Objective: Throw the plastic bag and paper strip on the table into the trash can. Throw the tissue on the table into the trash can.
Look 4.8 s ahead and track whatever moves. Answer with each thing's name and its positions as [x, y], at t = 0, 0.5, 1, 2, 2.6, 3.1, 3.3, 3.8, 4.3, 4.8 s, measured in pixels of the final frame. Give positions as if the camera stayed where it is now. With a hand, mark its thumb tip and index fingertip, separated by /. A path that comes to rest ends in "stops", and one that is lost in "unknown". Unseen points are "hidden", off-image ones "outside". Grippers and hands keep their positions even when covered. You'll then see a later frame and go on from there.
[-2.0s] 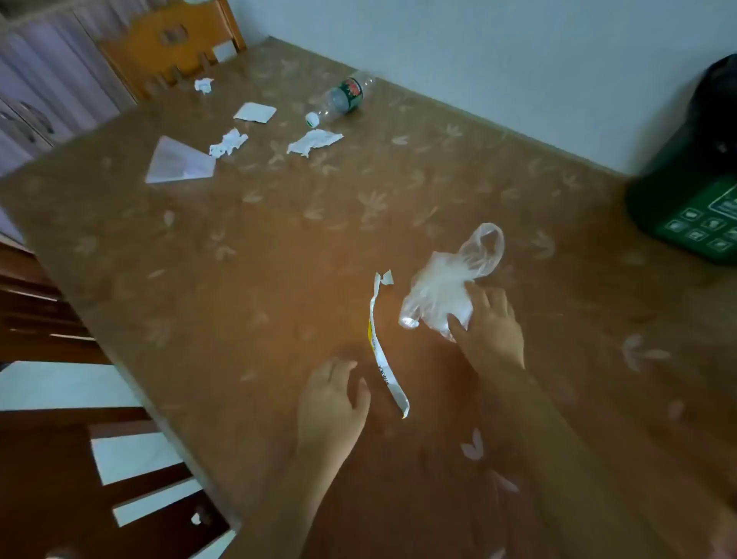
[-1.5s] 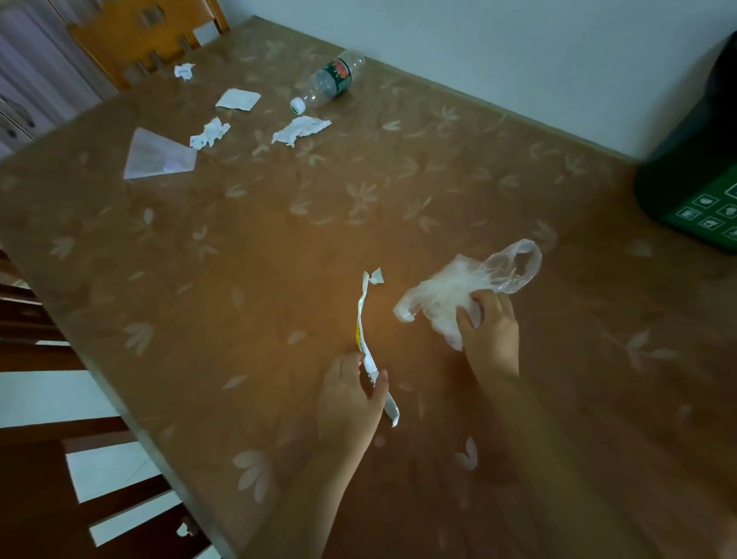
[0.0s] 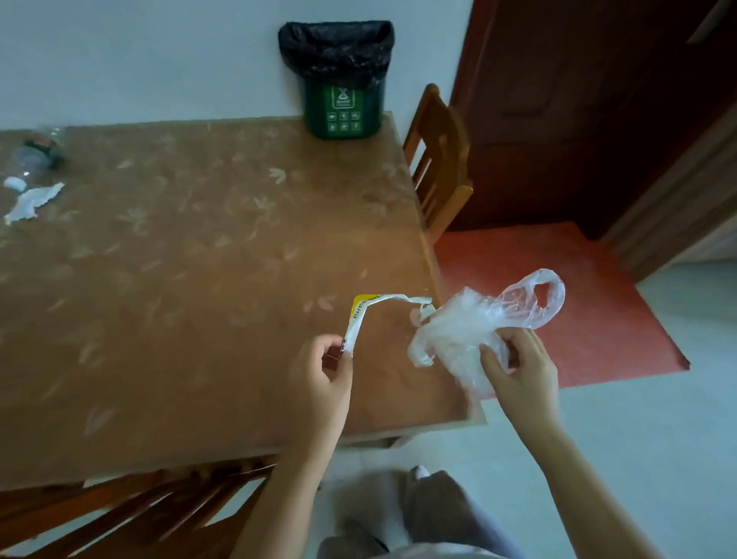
clear plastic bag: [472, 331] [659, 275] [632, 143] [397, 1] hidden hidden hidden hidden hidden hidden
white and yellow paper strip: [362, 304] [605, 215] [569, 105] [373, 15] outside outside [349, 11] [366, 9] hidden hidden
left hand: [344, 353]/[346, 345] [573, 256]/[583, 247] [543, 151]/[558, 139] [376, 54]/[378, 47] [365, 25]/[363, 20] [344, 23]/[343, 19] [349, 20]/[336, 24] [380, 71]/[368, 69] [504, 189]/[490, 209] [736, 396]/[720, 420]
right hand: [484, 349]/[489, 340] [665, 297]/[680, 288] [639, 160]/[651, 147] [407, 3]/outside [389, 9]/outside [405, 11]/[396, 0] [403, 10]/[394, 1] [386, 42]/[371, 34] [459, 155]/[438, 169] [640, 348]/[612, 363]

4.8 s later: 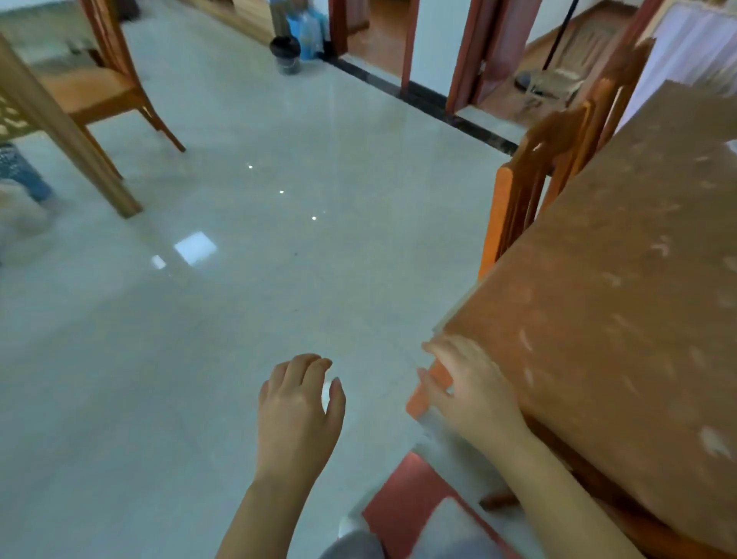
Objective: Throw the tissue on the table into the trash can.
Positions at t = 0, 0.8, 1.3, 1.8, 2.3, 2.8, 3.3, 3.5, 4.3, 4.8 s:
left hand: [333, 379]/[326, 371] [359, 131]/[356, 139] [392, 53]/[392, 61] [472, 28]/[471, 38] [557, 12]/[556, 19] outside outside outside/[733, 5] outside outside
right hand: [422, 368]/[426, 353] [411, 145]/[418, 143] [423, 58]/[428, 67] [503, 55]/[512, 53] [592, 21]/[600, 22] outside [718, 1]/[725, 4] outside outside outside

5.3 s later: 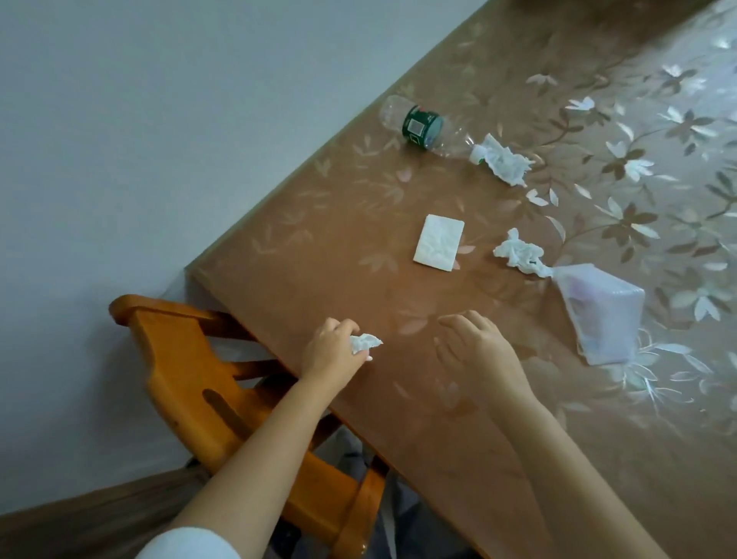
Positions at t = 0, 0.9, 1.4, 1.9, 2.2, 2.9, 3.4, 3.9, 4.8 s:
small crumpled white tissue: [364, 343] [364, 303] [361, 312] [387, 336] [427, 353] [528, 511] outside outside outside
folded white tissue: [439, 242] [439, 242] [433, 256] [452, 317] [486, 361] outside outside hidden outside
left hand: [363, 345]/[355, 331] [344, 292]/[346, 287] [347, 299]/[347, 293] [377, 332]/[378, 327] [417, 357]/[418, 353] [528, 558]/outside outside unknown
right hand: [437, 337]/[438, 327] [440, 260]/[441, 243] [433, 266]/[435, 257] [459, 326]/[456, 323] [503, 372]/[500, 365] outside outside unknown

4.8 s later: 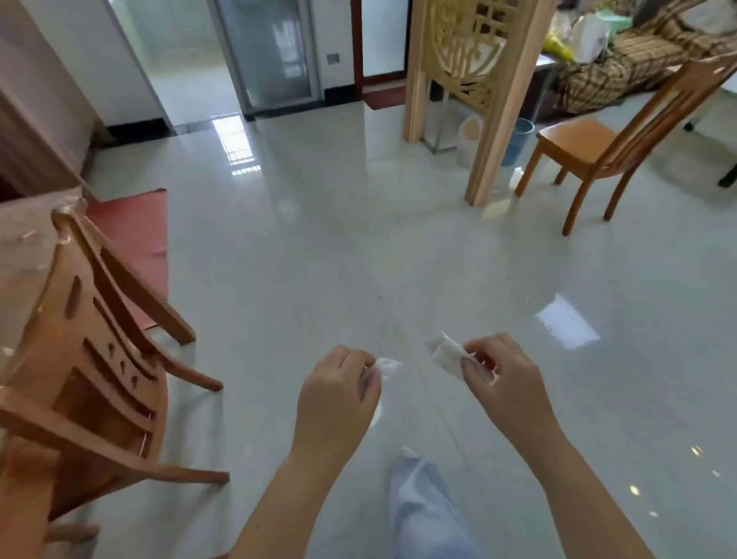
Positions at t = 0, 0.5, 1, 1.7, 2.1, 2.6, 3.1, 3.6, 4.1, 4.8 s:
small crumpled white tissue: [383, 369] [281, 182] [155, 108] [68, 61] outside outside outside outside outside outside
folded white tissue: [450, 356] [321, 167] [193, 104] [85, 54] outside outside outside outside outside outside
left hand: [374, 370]/[371, 373] [277, 190]/[275, 185] [150, 110]/[148, 108] [62, 62]/[63, 63] outside outside outside outside outside outside
right hand: [467, 366]/[465, 358] [333, 166]/[329, 161] [201, 100]/[197, 96] [92, 50]/[90, 48] [4, 65]/outside outside outside outside outside outside

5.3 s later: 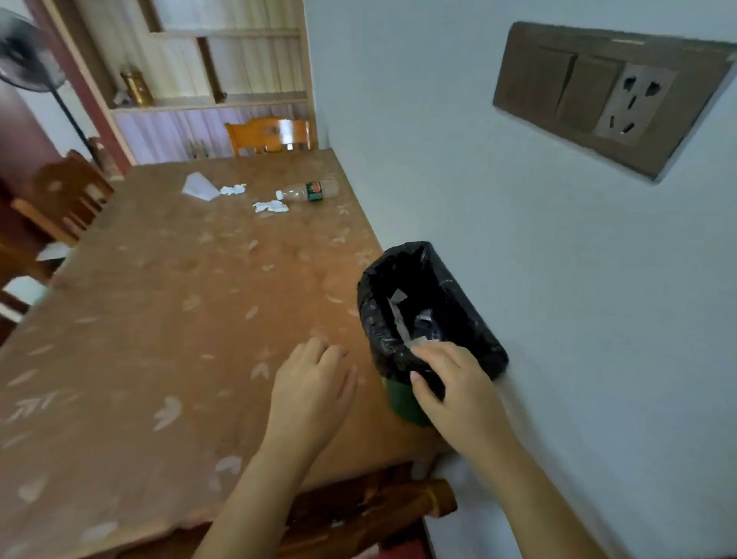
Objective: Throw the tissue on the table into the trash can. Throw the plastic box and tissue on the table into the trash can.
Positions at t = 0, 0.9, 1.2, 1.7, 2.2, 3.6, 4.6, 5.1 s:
left hand: [347, 370]/[341, 360] outside outside outside outside outside [118, 136]/[130, 139] [176, 187]/[190, 175]
right hand: [413, 374]/[410, 349] outside outside outside outside outside/[2, 159] [127, 153]/[134, 147] [167, 175]/[175, 172]

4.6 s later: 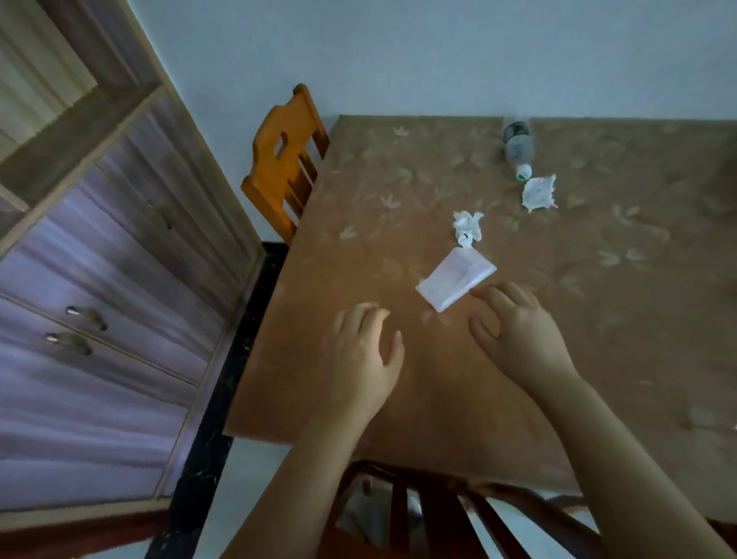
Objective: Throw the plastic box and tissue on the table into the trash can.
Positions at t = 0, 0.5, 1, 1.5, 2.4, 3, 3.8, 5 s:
translucent plastic box: [456, 278] [465, 272] [458, 270] [383, 260] [392, 306] [457, 379] hidden hidden
twisted crumpled white tissue: [466, 227] [466, 227] [466, 227] [466, 226] [479, 306] [589, 442] hidden hidden
left hand: [395, 332]/[386, 315] [464, 299]/[443, 264] [450, 290]/[434, 265] [384, 275]/[362, 256] [386, 329]/[367, 298] [436, 412]/[423, 350] unknown
right hand: [479, 318]/[476, 293] [506, 277]/[510, 258] [496, 266]/[500, 255] [458, 237]/[465, 224] [474, 316]/[472, 317] [556, 472]/[556, 467] unknown

